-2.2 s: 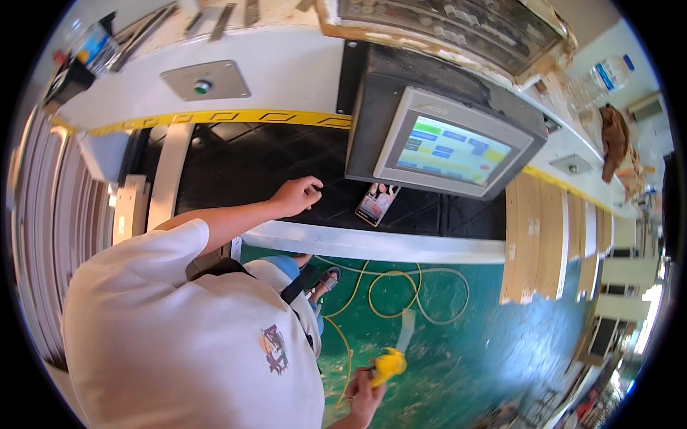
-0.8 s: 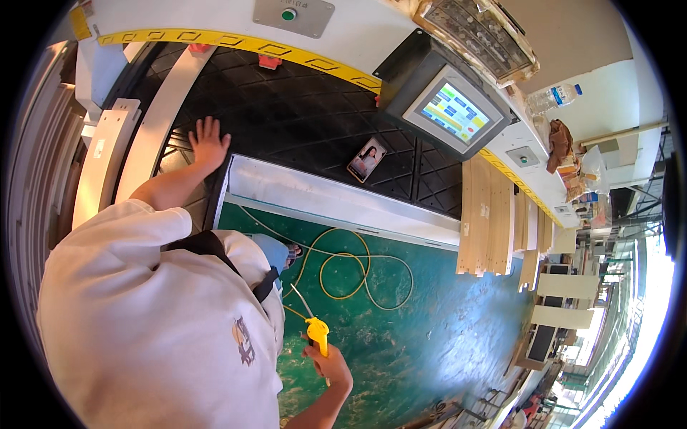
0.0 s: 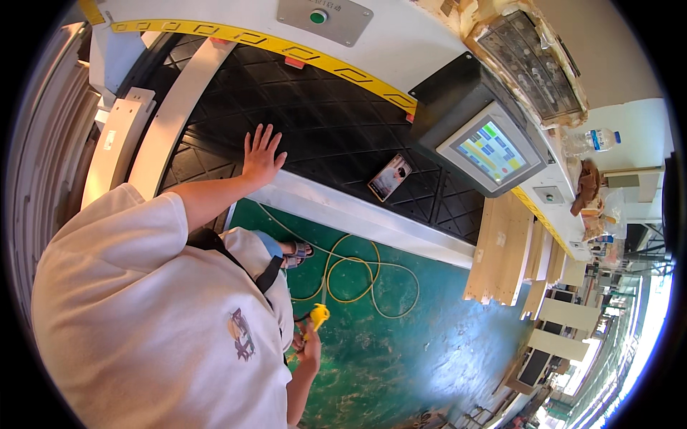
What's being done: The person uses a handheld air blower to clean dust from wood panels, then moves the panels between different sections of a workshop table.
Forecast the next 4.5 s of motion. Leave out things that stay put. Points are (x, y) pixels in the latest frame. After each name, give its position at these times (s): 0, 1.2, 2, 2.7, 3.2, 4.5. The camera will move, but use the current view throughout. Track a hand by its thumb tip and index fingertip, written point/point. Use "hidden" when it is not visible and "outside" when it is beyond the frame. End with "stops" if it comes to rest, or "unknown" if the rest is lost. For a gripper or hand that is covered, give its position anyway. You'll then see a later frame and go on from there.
yellow air blow gun: (318, 317) (320, 350) (323, 348) (331, 356) (339, 347) (268, 191)
long pale wood panel with drilled holes: (172, 113) (172, 113) (172, 113) (172, 113) (172, 113) (211, 182)
left hand: (281, 152)/(276, 132) (335, 152)/(336, 150) (376, 173)/(373, 167) (380, 180)/(374, 172) (387, 163)/(375, 165) (230, 196)/(218, 161)
right hand: (313, 321)/(307, 315) (338, 356)/(310, 354) (326, 355)/(303, 354) (306, 360)/(313, 340) (339, 357)/(337, 334) (281, 195)/(277, 213)

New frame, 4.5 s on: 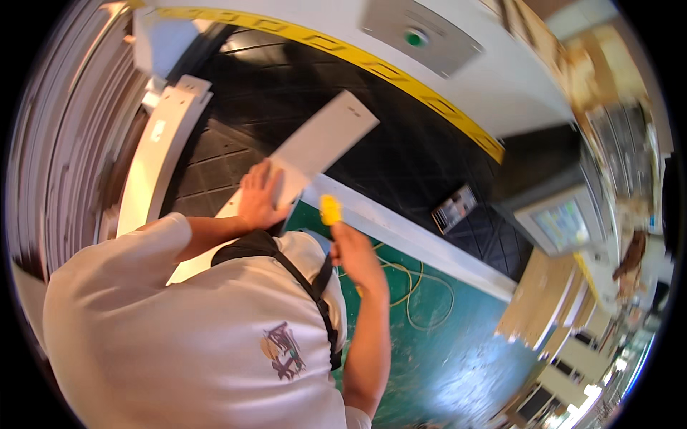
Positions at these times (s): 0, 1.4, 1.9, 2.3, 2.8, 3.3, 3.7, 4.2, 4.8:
yellow air blow gun: (331, 211) (452, 286) (440, 350) (357, 331) (324, 321) (374, 274) (337, 243) (353, 220) (374, 192)
long pale wood panel with drilled holes: (268, 184) (335, 228) (325, 302) (290, 295) (196, 246) (177, 209) (164, 190) (162, 180) (173, 171)
left hand: (287, 203)/(279, 165) (339, 233)/(355, 199) (343, 302)/(385, 305) (314, 260)/(302, 229) (229, 234)/(201, 205) (223, 214)/(198, 186) (214, 206)/(192, 174) stops
right hand: (344, 219)/(336, 234) (440, 281)/(449, 271) (432, 347)/(434, 339) (345, 332)/(337, 327) (315, 332)/(312, 326) (369, 297)/(360, 277) (339, 274)/(329, 248) (350, 256)/(343, 228) (330, 253)/(360, 191)

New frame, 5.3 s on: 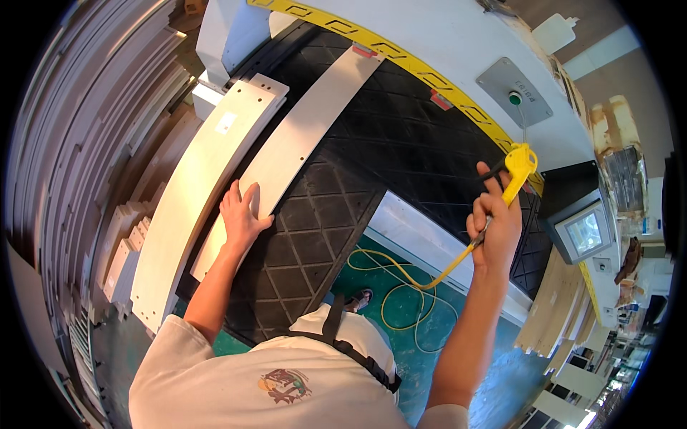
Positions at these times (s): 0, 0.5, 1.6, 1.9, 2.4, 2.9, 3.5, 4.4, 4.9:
yellow air blow gun: (520, 167) (416, 287) (431, 299) (432, 295) (441, 294) (429, 329) stops
long pale wood panel with drilled holes: (277, 163) (289, 167) (324, 145) (320, 140) (423, 143) stops
left hand: (268, 219)/(255, 184) (266, 215)/(251, 182) (295, 153)/(274, 129) (290, 152)/(271, 129) (419, 173)/(416, 166) (471, 231)/(470, 219) stops
right hand: (484, 200)/(498, 167) (418, 305)/(403, 305) (432, 316)/(423, 324) (433, 314)/(423, 307) (441, 307)/(430, 305) (418, 338)/(408, 328) (414, 340)/(407, 331) (420, 337)/(415, 328) (417, 334)/(410, 334)

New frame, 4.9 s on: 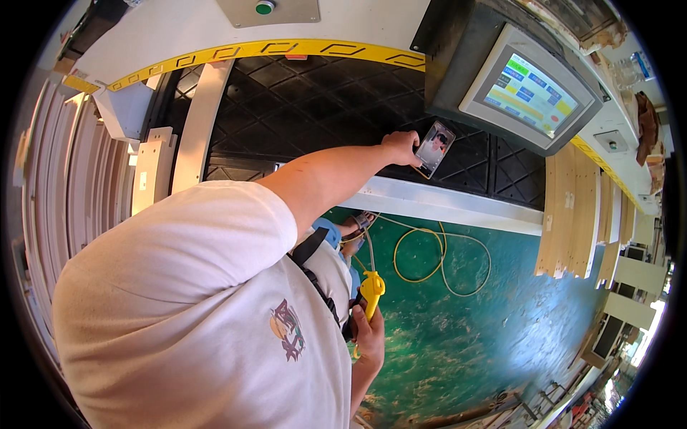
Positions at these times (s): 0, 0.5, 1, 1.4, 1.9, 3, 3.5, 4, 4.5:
right hand: (357, 303)/(354, 303) (357, 303)/(356, 294) (356, 303)/(357, 291) (356, 303)/(357, 292) (358, 301)/(356, 298) (358, 313)/(363, 293) (358, 312)/(363, 291) (358, 310)/(360, 292) (358, 309)/(357, 294)

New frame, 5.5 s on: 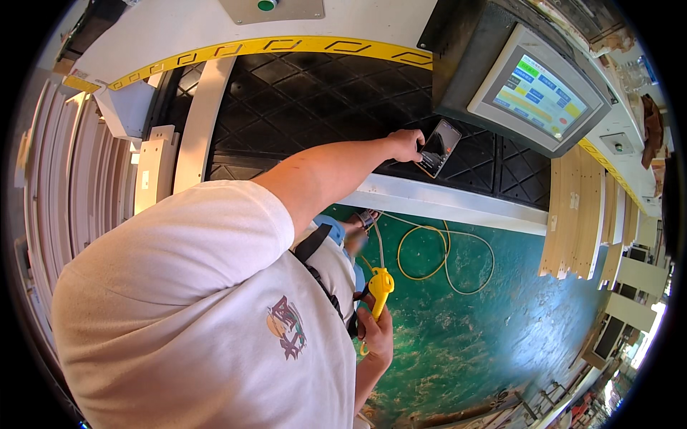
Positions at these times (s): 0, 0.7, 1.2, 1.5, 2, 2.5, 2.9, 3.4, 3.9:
yellow air blow gun: (381, 285) (382, 285) (379, 287) (403, 263) (331, 212) (350, 108) (335, 104) (332, 143) (397, 191)
long pale wood panel with drilled holes: (199, 131) (199, 131) (199, 131) (196, 154) (210, 167) (237, 170) (238, 169) (238, 168) (244, 157)
left hand: (419, 160)/(419, 144) (420, 155)/(420, 143) (290, 105)/(288, 100) (222, 114)/(199, 105) (250, 142)/(225, 120) (278, 177)/(258, 148) unknown
right hand: (362, 306)/(363, 292) (362, 309)/(362, 294) (388, 298)/(372, 288) (397, 279)/(383, 278) (338, 227)/(344, 215) (339, 119)/(353, 124) (331, 117)/(341, 125) (329, 158)/(341, 158) (381, 217)/(383, 206)

